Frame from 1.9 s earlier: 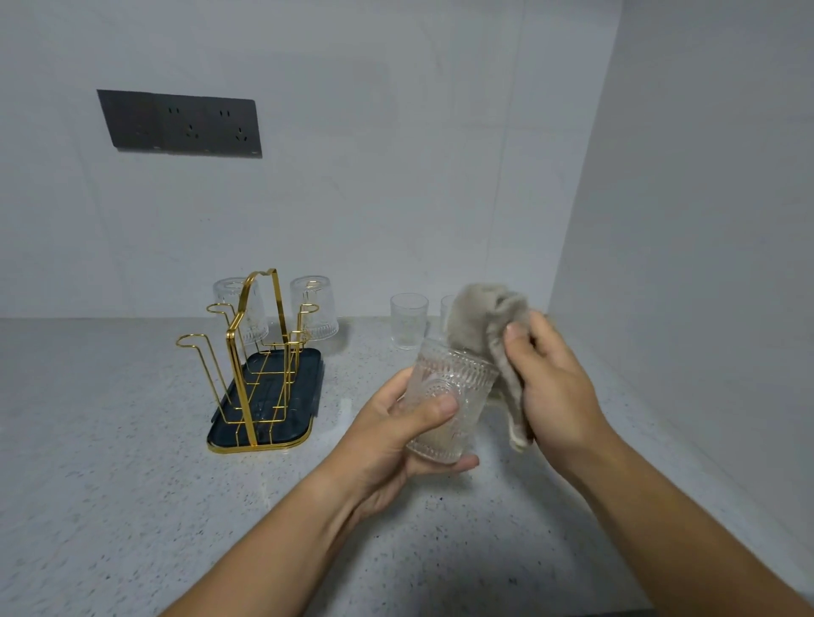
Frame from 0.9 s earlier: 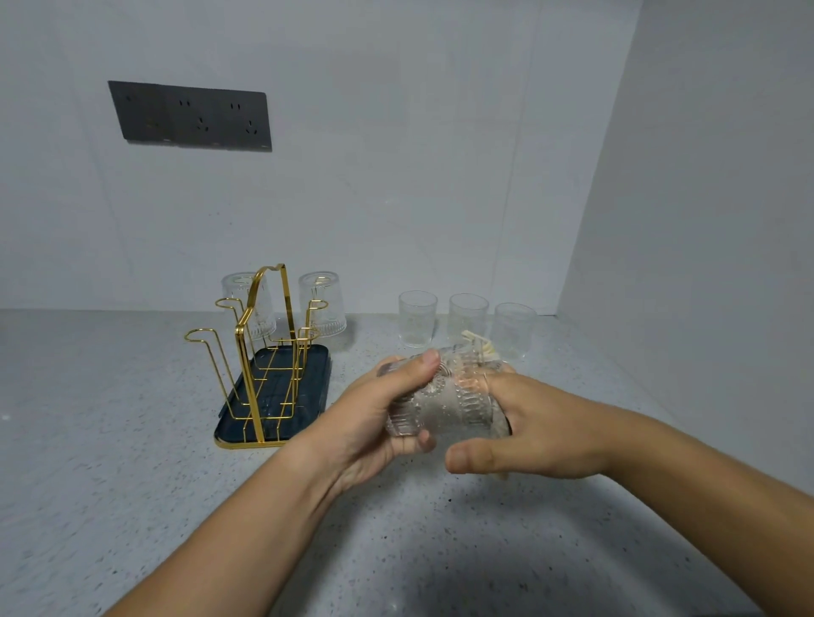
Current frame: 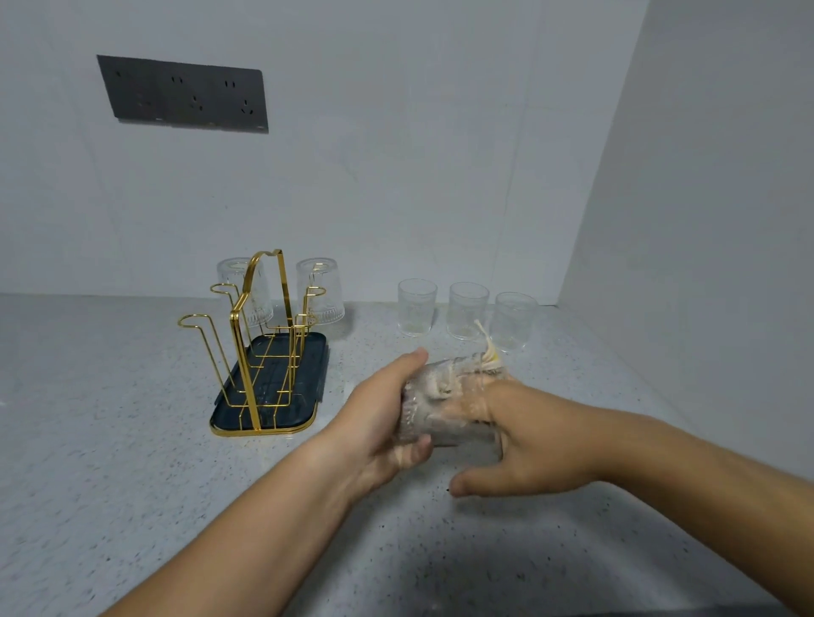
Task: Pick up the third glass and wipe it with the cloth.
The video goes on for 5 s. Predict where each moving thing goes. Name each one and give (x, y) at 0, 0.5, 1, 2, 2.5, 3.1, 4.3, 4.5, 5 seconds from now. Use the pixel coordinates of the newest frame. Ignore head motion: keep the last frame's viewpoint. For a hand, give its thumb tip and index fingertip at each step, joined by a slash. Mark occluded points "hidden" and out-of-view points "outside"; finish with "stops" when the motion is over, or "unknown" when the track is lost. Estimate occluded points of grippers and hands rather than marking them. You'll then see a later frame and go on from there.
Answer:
clear embossed drinking glass: (448, 405) (440, 407) (436, 399) (424, 390) (427, 386) (430, 391) (409, 368) (413, 365) (417, 365)
grey cloth with white and yellow trim: (460, 392) (455, 388) (455, 386) (454, 394) (457, 399) (461, 401) (481, 400) (472, 406) (463, 401)
left hand: (437, 351)/(458, 380) (438, 358)/(453, 390) (431, 349)/(436, 378) (421, 342)/(451, 366) (421, 326)/(415, 353) (426, 341)/(435, 365) (390, 323)/(383, 331) (399, 325)/(389, 331) (404, 311)/(399, 331)
right hand: (440, 482)/(409, 436) (442, 495)/(444, 446) (449, 479)/(423, 454) (435, 428)/(424, 422) (416, 452)/(415, 438) (438, 437)/(426, 418) (489, 383)/(442, 356) (463, 378)/(440, 354) (457, 371)/(436, 371)

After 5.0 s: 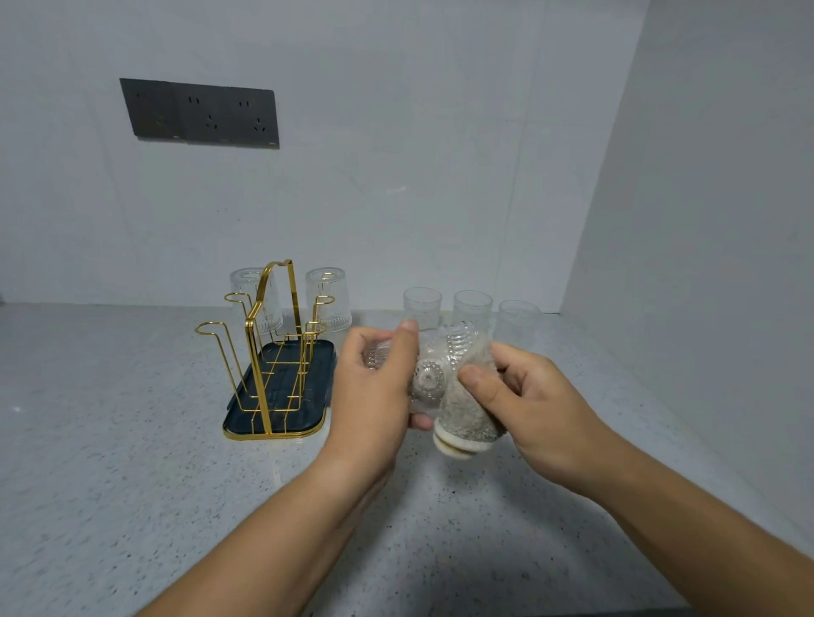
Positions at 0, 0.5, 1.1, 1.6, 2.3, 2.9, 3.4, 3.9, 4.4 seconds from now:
clear embossed drinking glass: (424, 369) (439, 370) (439, 366) (442, 378) (448, 419) (401, 357) (381, 328) (398, 333) (404, 336)
grey cloth with white and yellow trim: (467, 402) (477, 399) (479, 399) (480, 406) (491, 422) (505, 332) (465, 369) (448, 384) (439, 409)
left hand: (410, 317)/(406, 337) (446, 348)/(422, 344) (452, 338)/(421, 337) (446, 345)/(432, 356) (476, 423)/(476, 409) (430, 356)/(441, 337) (408, 326)/(405, 298) (439, 339)/(419, 309) (449, 337)/(420, 316)
right hand: (461, 374)/(441, 373) (487, 363)/(452, 370) (489, 359)/(453, 357) (478, 379)/(463, 383) (475, 400)/(484, 420) (531, 316)/(501, 313) (494, 345)/(462, 325) (478, 344)/(423, 332) (462, 362)/(418, 360)

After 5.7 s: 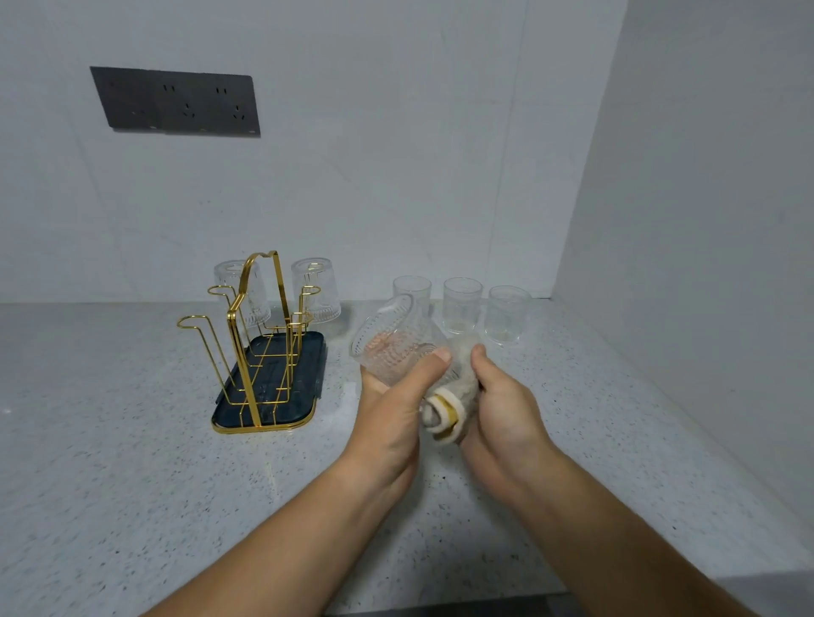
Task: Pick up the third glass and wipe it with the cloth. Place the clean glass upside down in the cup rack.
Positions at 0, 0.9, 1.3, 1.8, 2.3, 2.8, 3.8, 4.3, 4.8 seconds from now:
clear embossed drinking glass: (403, 349) (422, 398) (423, 411) (430, 411) (410, 396) (419, 407) (340, 289) (285, 207) (191, 224)
grey cloth with white and yellow trim: (455, 388) (502, 395) (512, 404) (517, 426) (521, 405) (520, 464) (512, 441) stops
left hand: (448, 364)/(424, 334) (456, 418)/(440, 375) (444, 426)/(463, 405) (450, 440)/(453, 396) (435, 409)/(424, 364) (444, 407)/(429, 376) (351, 274)/(332, 265) (226, 168)/(191, 140) (133, 178)/(191, 204)
right hand: (469, 349)/(426, 360) (511, 367)/(487, 386) (485, 383)/(444, 381) (506, 391)/(473, 423) (526, 374)/(493, 389) (475, 422)/(467, 436) (351, 296)/(325, 286) (278, 202)/(295, 191) (171, 218)/(187, 185)

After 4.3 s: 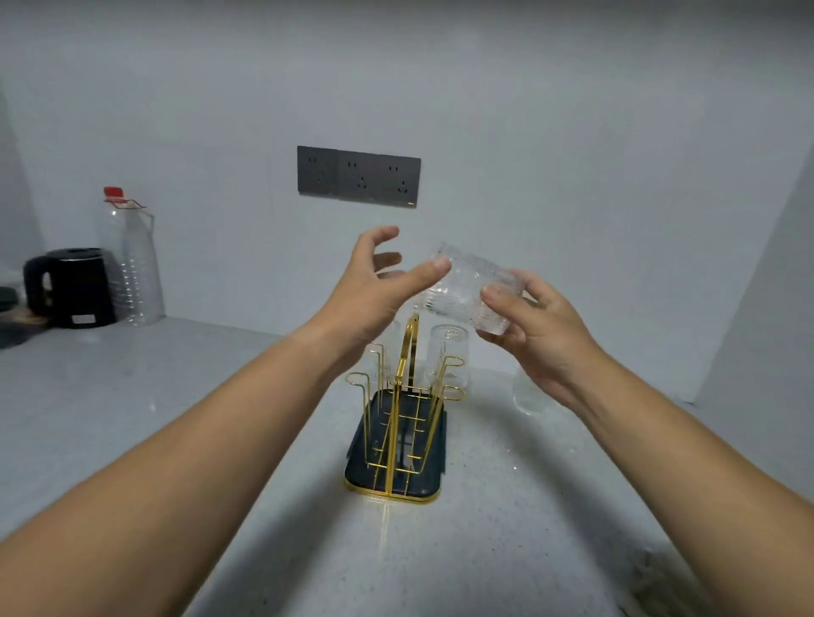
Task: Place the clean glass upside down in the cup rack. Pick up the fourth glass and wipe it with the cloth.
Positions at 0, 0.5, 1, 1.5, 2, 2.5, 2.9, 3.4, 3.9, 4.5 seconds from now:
clear embossed drinking glass: (473, 290) (377, 290) (373, 320) (375, 351) (379, 371) (371, 375) stops
left hand: (449, 259)/(407, 225) (349, 250)/(377, 272) (346, 288)/(367, 282) (354, 313)/(378, 314) (360, 337)/(381, 342) (361, 334)/(375, 344) (341, 310)/(346, 312) (571, 356)/(568, 354) (643, 416)/(637, 422) (654, 404)/(678, 413)
right hand: (480, 290)/(484, 276) (364, 284)/(374, 255) (349, 312)/(356, 272) (352, 336)/(367, 294) (358, 367)/(368, 322) (355, 365)/(369, 324) (417, 302)/(423, 290) (656, 410)/(653, 412) (669, 434)/(697, 425) (641, 433)/(660, 410)

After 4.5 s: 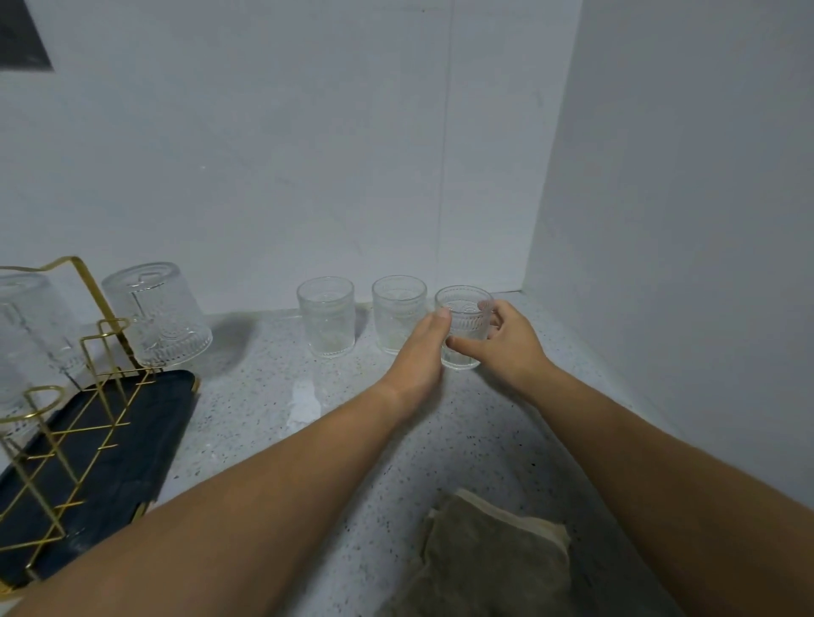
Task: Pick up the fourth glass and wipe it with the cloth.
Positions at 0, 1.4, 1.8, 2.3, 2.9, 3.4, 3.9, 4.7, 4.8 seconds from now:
clear embossed drinking glass: (463, 327) outside hidden hidden hidden hidden hidden hidden hidden
grey cloth with white and yellow trim: (486, 564) (468, 583) (458, 545) outside (416, 476) (328, 584) (356, 570) (331, 600) (371, 529)
left hand: (447, 311)/(473, 316) (218, 610)/(286, 527) outside/(309, 515) (192, 479)/(255, 431) (202, 511)/(337, 448) (215, 457)/(296, 429) (207, 460)/(292, 443) (209, 462)/(284, 428) (234, 481)/(316, 441)
right hand: (447, 347)/(468, 313) outside (435, 506)/(414, 538) outside/(254, 484) (413, 437)/(325, 431) outside/(282, 456) (330, 583)/(339, 443) outside/(333, 440) (327, 533)/(329, 393)

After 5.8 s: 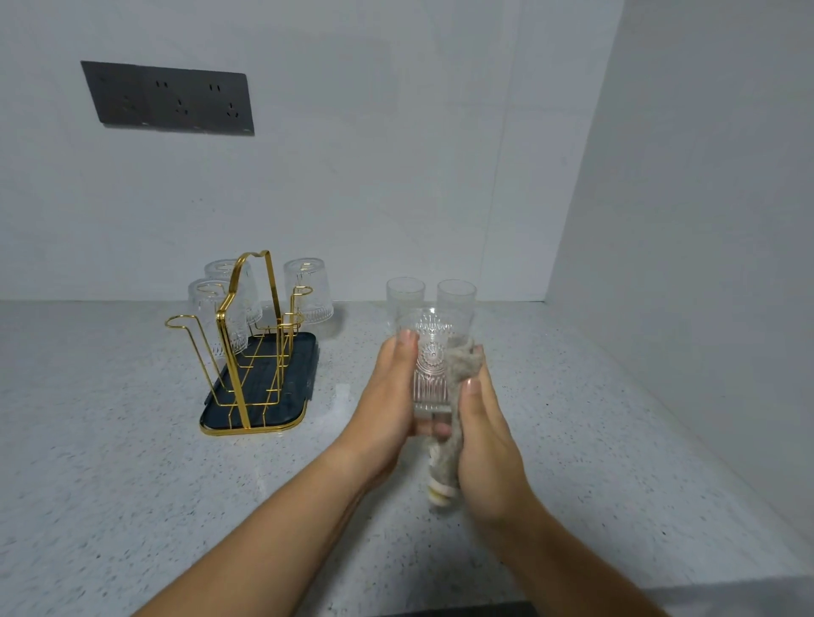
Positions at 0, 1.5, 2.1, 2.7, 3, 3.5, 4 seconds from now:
clear embossed drinking glass: (432, 360) (431, 354) (428, 379) (440, 377) (429, 382) (412, 380) (433, 382)
grey cloth with white and yellow trim: (453, 417) (455, 406) (463, 422) (486, 355) (486, 376) (460, 377) (456, 386)
left hand: (411, 325)/(437, 339) (433, 335)/(429, 330) (446, 364)/(430, 357) (447, 367)/(438, 356) (433, 357)/(436, 360) (408, 343)/(447, 356) (424, 334)/(435, 357)
right hand: (461, 379)/(462, 337) (470, 368)/(459, 337) (471, 372)/(441, 361) (485, 321)/(478, 340) (483, 381)/(448, 396) (482, 404)/(453, 382) (444, 457)/(408, 405)

